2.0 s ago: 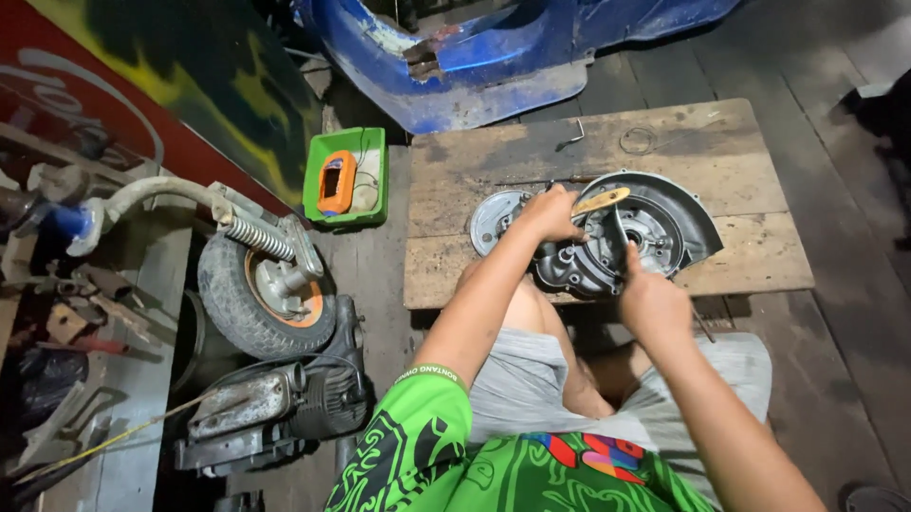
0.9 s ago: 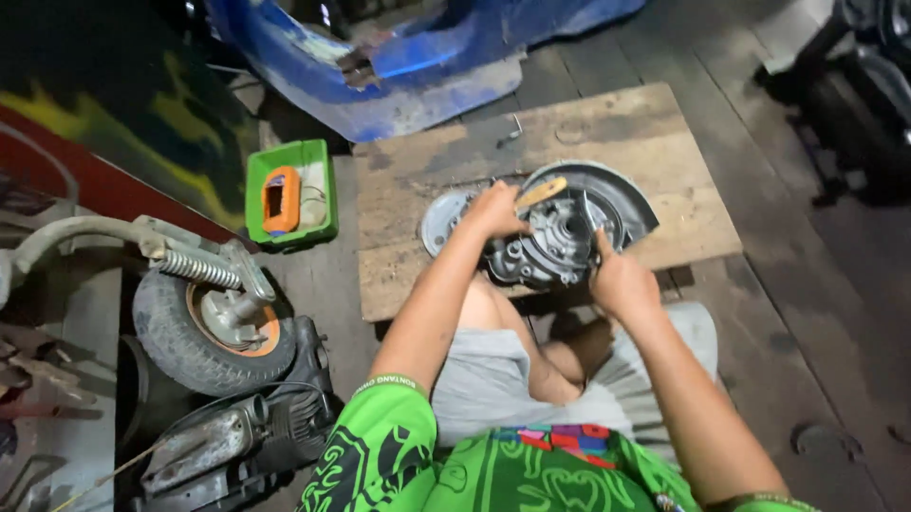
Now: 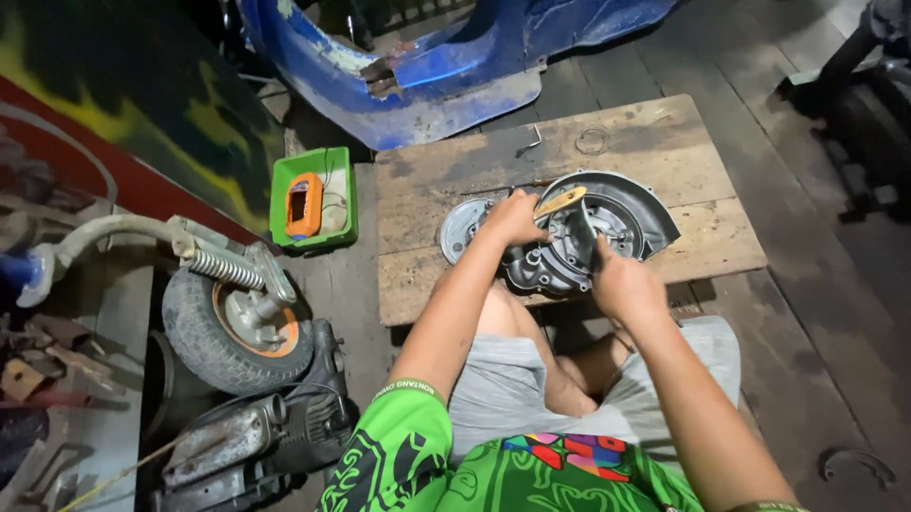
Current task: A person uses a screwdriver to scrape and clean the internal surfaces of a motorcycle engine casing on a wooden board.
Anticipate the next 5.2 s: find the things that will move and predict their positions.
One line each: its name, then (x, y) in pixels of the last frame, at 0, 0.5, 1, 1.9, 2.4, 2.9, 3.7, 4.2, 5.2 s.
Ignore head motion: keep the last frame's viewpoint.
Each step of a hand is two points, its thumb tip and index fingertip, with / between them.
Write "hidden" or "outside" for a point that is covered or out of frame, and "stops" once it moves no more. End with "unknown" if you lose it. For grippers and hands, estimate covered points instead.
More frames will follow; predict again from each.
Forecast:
red-handled wire brush: (594, 245) (591, 245) (590, 237) (620, 226) (699, 203) (677, 211) stops
wooden-handled paintbrush: (549, 206) (549, 204) (549, 204) (548, 203) (553, 204) (593, 216) (646, 217) (618, 218) (605, 237)
left hand: (553, 243)/(539, 204) (552, 244)/(539, 204) (552, 244)/(539, 205) (552, 246)/(536, 206) (554, 231)/(547, 201) (566, 232)/(585, 183) (539, 222)/(519, 198) stops
right hand: (605, 271)/(601, 241) (604, 282)/(599, 249) (598, 282)/(597, 242) (626, 264)/(624, 231) (699, 220)/(709, 225) (572, 223)/(581, 217) (638, 213)/(648, 215) (610, 214)/(611, 218) (594, 238)/(594, 234)

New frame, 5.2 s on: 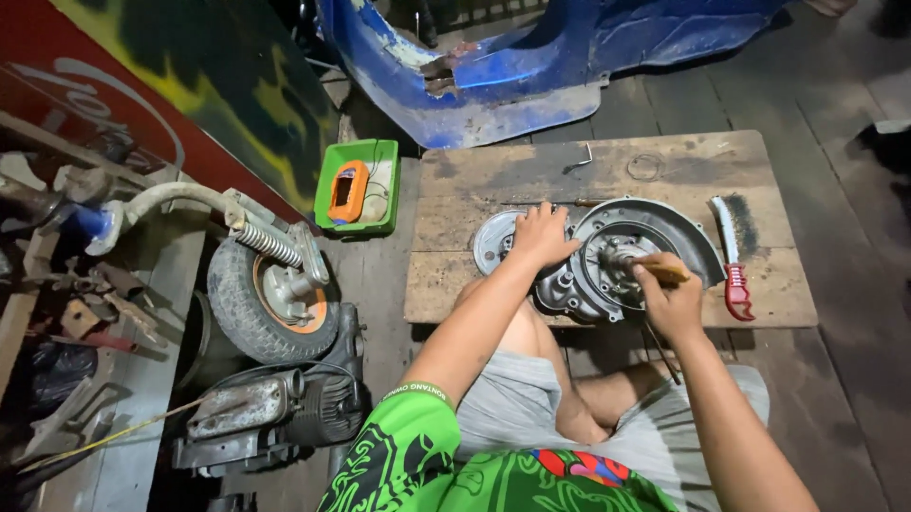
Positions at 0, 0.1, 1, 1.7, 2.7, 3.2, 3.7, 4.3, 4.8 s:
wooden-handled paintbrush: (648, 267) (663, 273) (657, 263) (655, 245) (648, 252) (655, 248) (669, 252) (670, 252) (652, 254)
right hand: (636, 267)/(636, 262) (655, 265)/(656, 267) (646, 255)/(657, 253) (637, 244)/(645, 240) (637, 243)/(648, 237) (643, 242)/(652, 239) (651, 250)/(657, 257) (656, 250)/(661, 248) (632, 249)/(636, 247)

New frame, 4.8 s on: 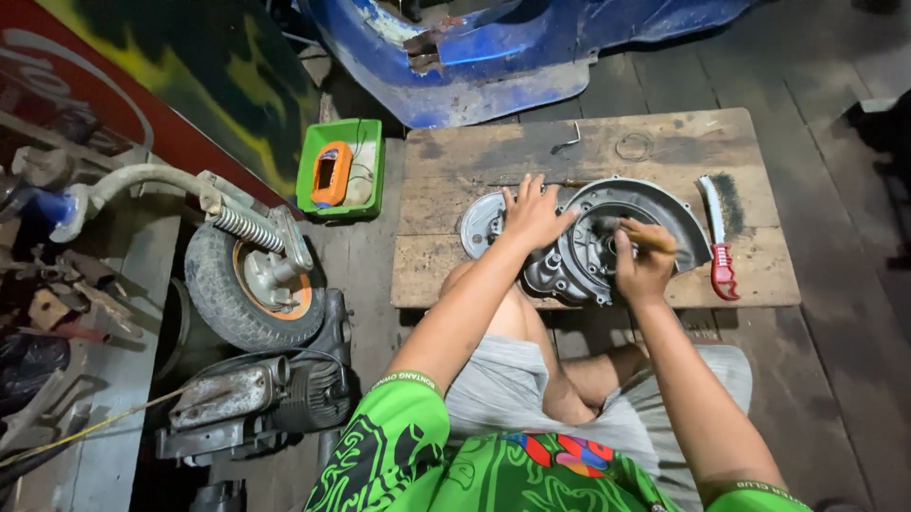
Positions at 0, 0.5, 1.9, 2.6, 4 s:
left hand: (575, 213)/(558, 189) (542, 191)/(539, 183) (574, 209)/(560, 182) (571, 215)/(560, 190) (572, 215)/(561, 190)

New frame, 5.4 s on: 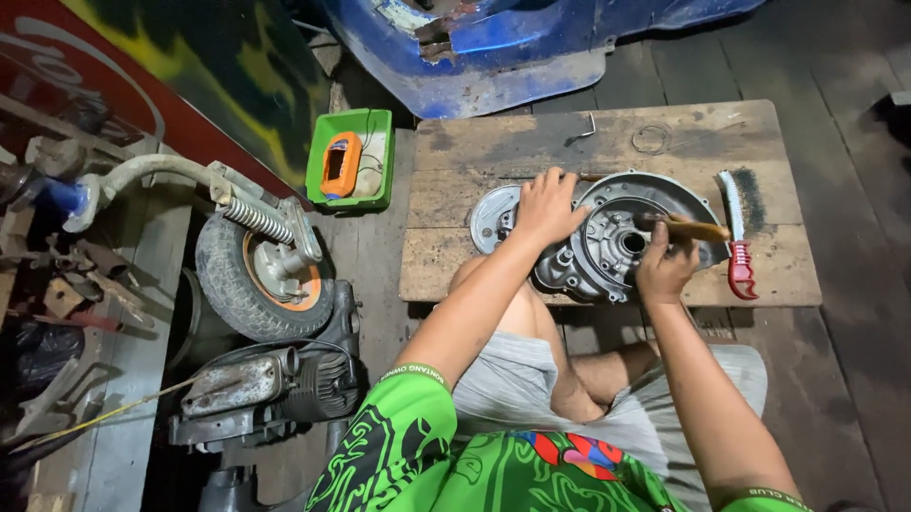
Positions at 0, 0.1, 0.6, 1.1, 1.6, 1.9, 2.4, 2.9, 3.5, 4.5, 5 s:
wooden-handled paintbrush: (680, 228) (666, 227) (635, 209) (637, 195) (644, 190) (645, 189) (616, 195) (621, 191) (635, 208) (665, 223) (668, 233)
left hand: (585, 211)/(574, 180) (578, 202)/(564, 168) (558, 195)/(556, 184) (556, 192)/(553, 182) (554, 192)/(552, 184) (554, 191)/(553, 184) (555, 190)/(552, 179) stops
right hand: (657, 221)/(666, 220) (649, 223)/(654, 222) (613, 213)/(616, 212) (616, 202)/(620, 207) (632, 196)/(639, 197) (627, 193)/(630, 197) (596, 195)/(602, 198) (602, 191)/(608, 203) (605, 219)/(607, 224) (639, 219)/(638, 217) (637, 229)/(638, 236)

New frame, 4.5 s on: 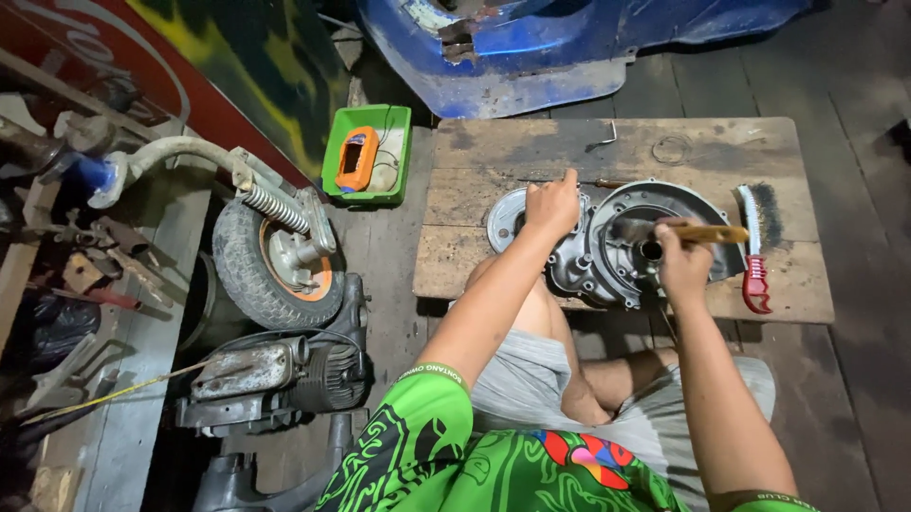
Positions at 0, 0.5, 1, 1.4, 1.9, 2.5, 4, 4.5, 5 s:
wooden-handled paintbrush: (683, 233) (685, 243) (696, 245) (690, 244) (686, 237) (690, 234) (670, 215) (659, 208) (657, 217)
right hand: (658, 228)/(657, 226) (655, 238)/(654, 244) (675, 244)/(672, 247) (667, 251)/(665, 257) (665, 244)/(668, 252) (681, 235)/(689, 232) (651, 214)/(649, 205) (650, 215)/(648, 215) (635, 219)/(635, 221)

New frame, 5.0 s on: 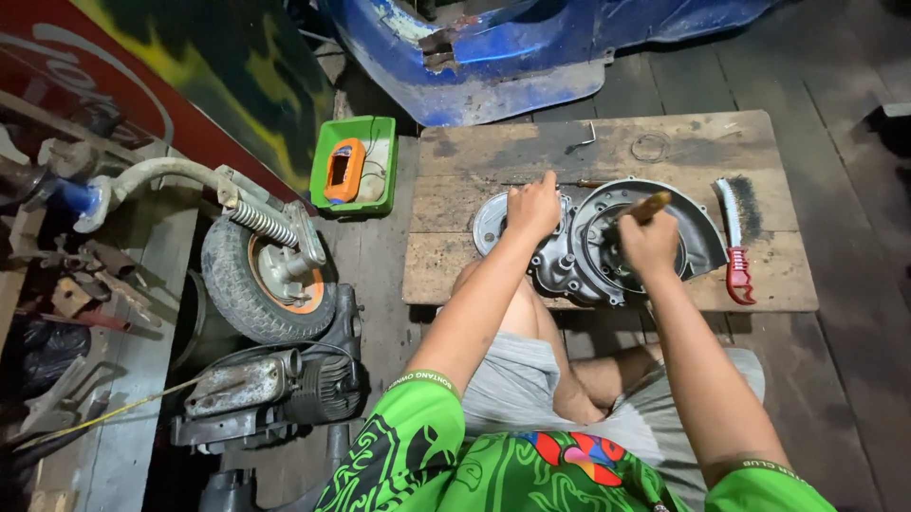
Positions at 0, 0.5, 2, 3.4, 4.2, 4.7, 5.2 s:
wooden-handled paintbrush: (641, 215) (660, 237) (674, 234) (655, 233) (666, 251) (618, 235) (667, 244)
right hand: (619, 217)/(620, 219) (646, 231)/(647, 227) (649, 227)/(649, 241) (642, 231)/(657, 225) (662, 246)/(674, 244) (608, 226)/(612, 217) (641, 236)/(645, 237)

